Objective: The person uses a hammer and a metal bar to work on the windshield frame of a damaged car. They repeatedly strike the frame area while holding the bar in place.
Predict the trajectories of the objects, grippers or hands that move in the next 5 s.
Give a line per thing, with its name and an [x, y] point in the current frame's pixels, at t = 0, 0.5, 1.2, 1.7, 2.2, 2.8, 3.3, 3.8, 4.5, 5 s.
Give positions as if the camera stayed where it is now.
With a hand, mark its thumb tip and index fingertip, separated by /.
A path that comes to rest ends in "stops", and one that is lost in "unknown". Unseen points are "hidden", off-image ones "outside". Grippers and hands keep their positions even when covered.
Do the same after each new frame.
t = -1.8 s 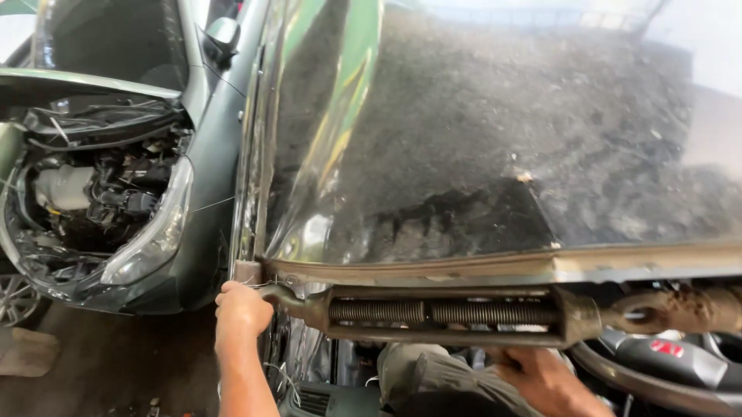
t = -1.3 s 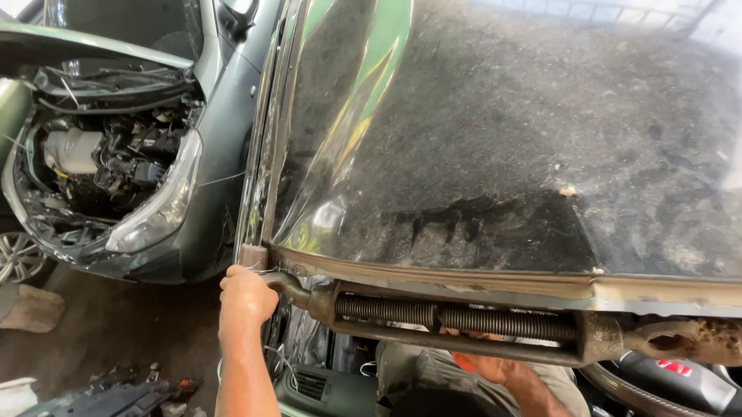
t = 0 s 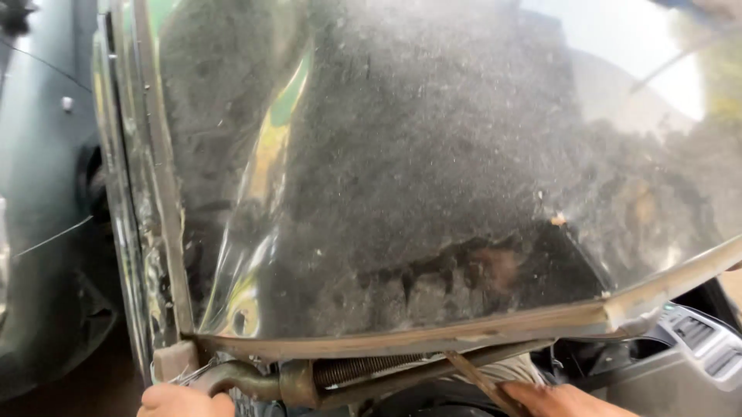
large steel turnbuckle with red pipe extension: [446, 364] [499, 345] [517, 332] [506, 332] [509, 335] [507, 344] [498, 327] [495, 322] [491, 302] [498, 309]
orange-handled screwdriver: [499, 394] [501, 413] [493, 410] [488, 413] outside outside outside outside [457, 396] [437, 351]
left hand: [222, 382]/[175, 391] [246, 400]/[192, 387] [230, 377]/[190, 362] [219, 388]/[184, 366] [219, 394]/[178, 372] [217, 408]/[175, 387] [215, 404]/[174, 379] [206, 408]/[167, 385] [190, 387]/[161, 370] unknown
right hand: [534, 404]/[510, 384] outside outside/[478, 404] outside/[468, 408] outside/[458, 409] outside outside outside outside/[444, 414] [423, 365]/[425, 353]

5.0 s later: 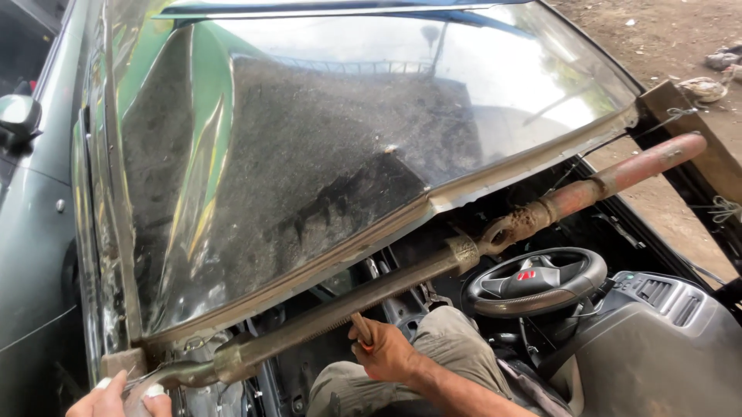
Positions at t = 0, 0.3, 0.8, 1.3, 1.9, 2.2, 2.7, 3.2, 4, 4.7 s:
orange-handled screwdriver: [365, 336] [366, 331] [387, 351] [405, 357] [371, 332] [374, 327] [380, 337] [385, 331] [391, 324] [416, 393]
right hand: [356, 351]/[355, 339] [354, 340]/[353, 334] [377, 374]/[379, 360] [410, 397]/[413, 386] [360, 351]/[360, 345] [358, 334]/[361, 331] [364, 345]/[366, 344] [360, 332]/[356, 327] [367, 340]/[365, 331] [507, 342]/[495, 328]

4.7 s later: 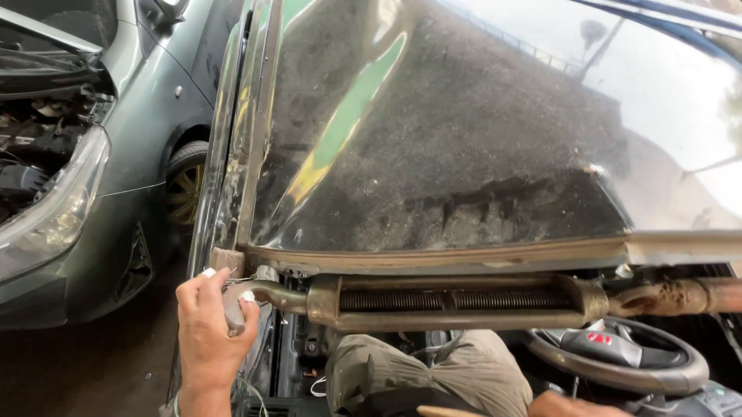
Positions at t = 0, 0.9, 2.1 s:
large steel turnbuckle with red pipe extension: [504, 301] [477, 307] [504, 302]
orange-handled screwdriver: [464, 412] [538, 321] [466, 376]
right hand: [593, 414]/[583, 393] [587, 346]/[606, 337] outside

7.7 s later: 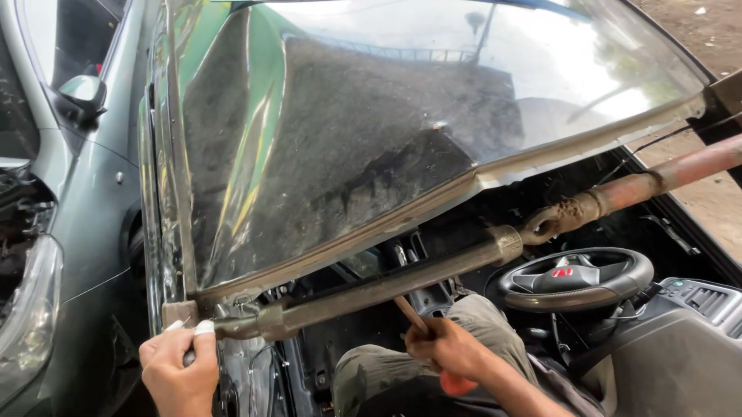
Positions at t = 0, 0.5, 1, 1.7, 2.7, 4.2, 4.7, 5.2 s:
large steel turnbuckle with red pipe extension: [441, 268] [440, 275] [439, 282] [438, 272] [397, 281] [370, 290] [408, 286] [442, 283]
orange-handled screwdriver: [425, 331] [401, 310] [391, 300] [486, 310] [423, 257] [364, 302] [389, 313] [405, 336]
right hand: [410, 351]/[415, 351] [385, 313]/[384, 298] [384, 300]/[381, 290] [557, 337]/[547, 319] [413, 273]/[398, 256] [349, 317]/[369, 307] [379, 370]/[411, 354] [417, 380]/[401, 375]

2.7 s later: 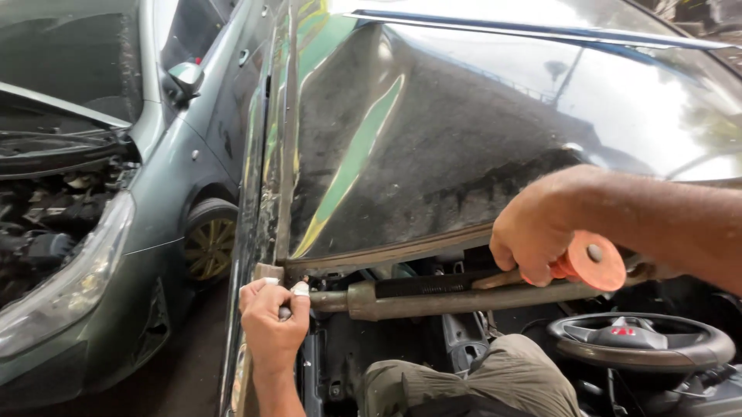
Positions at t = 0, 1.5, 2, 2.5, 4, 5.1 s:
large steel turnbuckle with red pipe extension: [487, 294] [451, 298] [484, 304] [513, 310] [512, 294] [503, 295]
orange-handled screwdriver: [545, 271] [487, 301] [514, 316] [506, 346] [448, 300] [476, 299]
right hand: [538, 283]/[509, 267] [466, 312]/[494, 306] [501, 368]/[536, 360] [519, 391]/[499, 384] [438, 315]/[442, 295] [444, 308]/[448, 295]

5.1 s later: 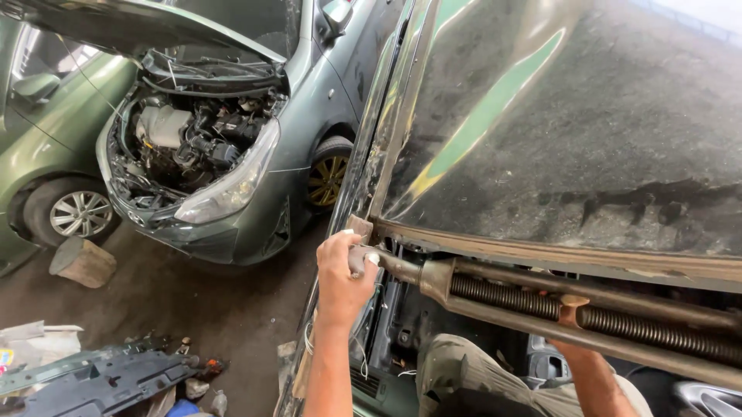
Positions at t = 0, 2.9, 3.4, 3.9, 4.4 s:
large steel turnbuckle with red pipe extension: [609, 324] [622, 347] [609, 341] [598, 336] [590, 332]
orange-handled screwdriver: [568, 313] [580, 398] [548, 398] [527, 398] [523, 370]
left hand: [373, 257]/[359, 239] [356, 268]/[345, 242] unknown
right hand: [525, 308]/[534, 297] outside unknown

